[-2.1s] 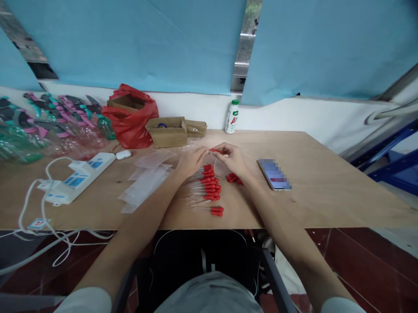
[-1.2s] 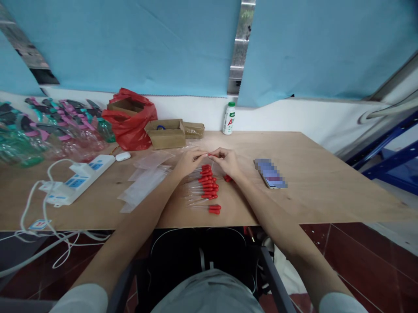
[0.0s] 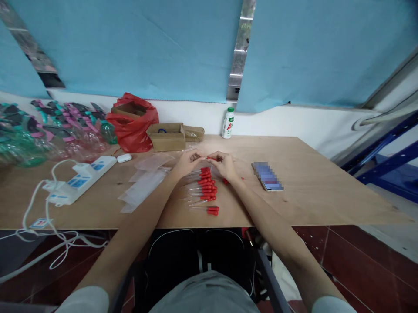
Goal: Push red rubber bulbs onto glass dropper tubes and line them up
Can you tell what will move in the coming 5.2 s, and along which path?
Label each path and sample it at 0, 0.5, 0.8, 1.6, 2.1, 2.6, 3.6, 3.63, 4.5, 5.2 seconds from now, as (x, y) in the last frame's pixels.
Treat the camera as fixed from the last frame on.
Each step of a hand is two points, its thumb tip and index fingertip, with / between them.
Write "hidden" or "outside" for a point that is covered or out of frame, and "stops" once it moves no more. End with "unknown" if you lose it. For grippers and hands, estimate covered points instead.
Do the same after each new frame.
left hand: (206, 159)/(204, 160) (206, 160)/(203, 161) (206, 161)/(203, 161) (206, 161)/(203, 162) (205, 157)/(203, 158) (205, 158)/(202, 159) (207, 159)/(204, 160) (207, 159)/(204, 160) (184, 139)/(197, 151) (182, 140)/(188, 155)

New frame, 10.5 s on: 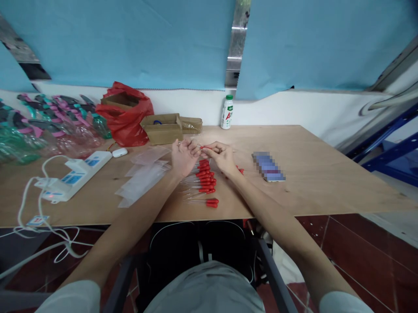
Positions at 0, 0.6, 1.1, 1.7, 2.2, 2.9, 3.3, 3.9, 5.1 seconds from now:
clear glass dropper tube: (195, 147) (196, 147) (194, 149) (193, 148) (194, 149) (194, 149) (193, 148) (192, 157) hidden
left hand: (179, 137)/(184, 147) (181, 138)/(187, 143) (179, 139)/(183, 147) (179, 138)/(183, 147) (180, 139)/(183, 147) (183, 139)/(187, 146) (180, 140)/(186, 144) (170, 137)/(173, 140) (190, 142)/(192, 139)
right hand: (203, 150)/(205, 148) (204, 149)/(204, 148) (203, 151)/(203, 148) (203, 152)/(203, 148) (203, 153)/(203, 151) (204, 151)/(204, 149) (202, 152)/(202, 148) (203, 155)/(202, 154) (212, 143)/(207, 152)

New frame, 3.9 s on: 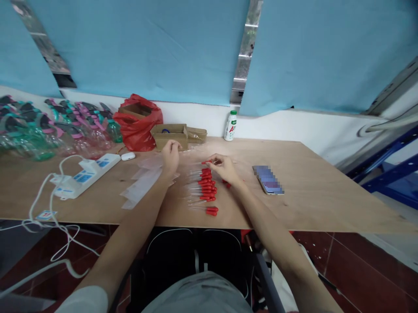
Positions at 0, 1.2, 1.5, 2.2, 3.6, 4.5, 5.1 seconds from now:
clear glass dropper tube: hidden hidden hidden (205, 154) (204, 158) (189, 145) (191, 147)
left hand: (177, 144)/(180, 148) (195, 150)/(196, 147) (198, 147)/(200, 145) (202, 155)/(204, 156) (201, 162)/(204, 163) (186, 151)/(192, 144) (192, 147)/(192, 151)
right hand: (206, 163)/(206, 163) (215, 152)/(210, 161) (217, 151)/(211, 160) (220, 151)/(217, 160) (219, 159)/(215, 159) (228, 176)/(228, 175) (225, 167)/(228, 166)

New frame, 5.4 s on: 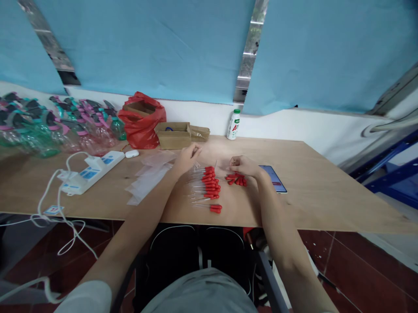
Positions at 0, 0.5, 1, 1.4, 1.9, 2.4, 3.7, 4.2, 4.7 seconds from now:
clear glass dropper tube: (199, 150) (209, 156) (209, 157) (209, 159) stops
red rubber bulb: (234, 164) (223, 157) (219, 158) stops
left hand: (201, 150)/(200, 152) (209, 157)/(213, 160) (211, 159)/(215, 161) (211, 160)/(214, 161) (211, 160)/(214, 162) (210, 158)/(214, 160) (212, 160)/(210, 160) stops
right hand: (227, 168)/(231, 167) (219, 159)/(218, 156) (215, 160)/(214, 159) (213, 161)/(214, 161) (214, 162)/(213, 162) (213, 161)/(214, 155) (215, 159)/(215, 161) (215, 157)/(215, 160) (213, 160)/(212, 159)

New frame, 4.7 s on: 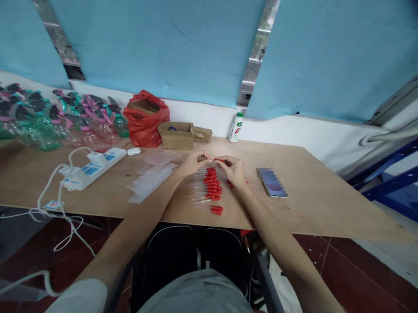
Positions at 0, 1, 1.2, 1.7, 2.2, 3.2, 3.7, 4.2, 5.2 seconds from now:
clear glass dropper tube: (209, 159) (210, 157) (210, 156) (209, 154) (207, 155) (209, 154) (209, 154) (209, 153) (193, 162)
red rubber bulb: (219, 160) (219, 158) (219, 157) (216, 157) (215, 157) (215, 158) (215, 157) (214, 157) (209, 169)
left hand: (214, 161)/(211, 161) (211, 158)/(212, 158) (207, 152)/(210, 155) (193, 144)/(198, 153) (193, 146)/(196, 154) (194, 147)/(198, 155) (195, 148)/(198, 155) (195, 147)/(198, 155) (192, 162)/(193, 160)
right hand: (216, 161)/(215, 160) (217, 160)/(216, 157) (218, 159)/(216, 156) (214, 159)/(214, 156) (214, 160)/(214, 159) (214, 160)/(214, 160) (214, 161)/(213, 161) (215, 160)/(213, 160) (208, 169)/(208, 172)

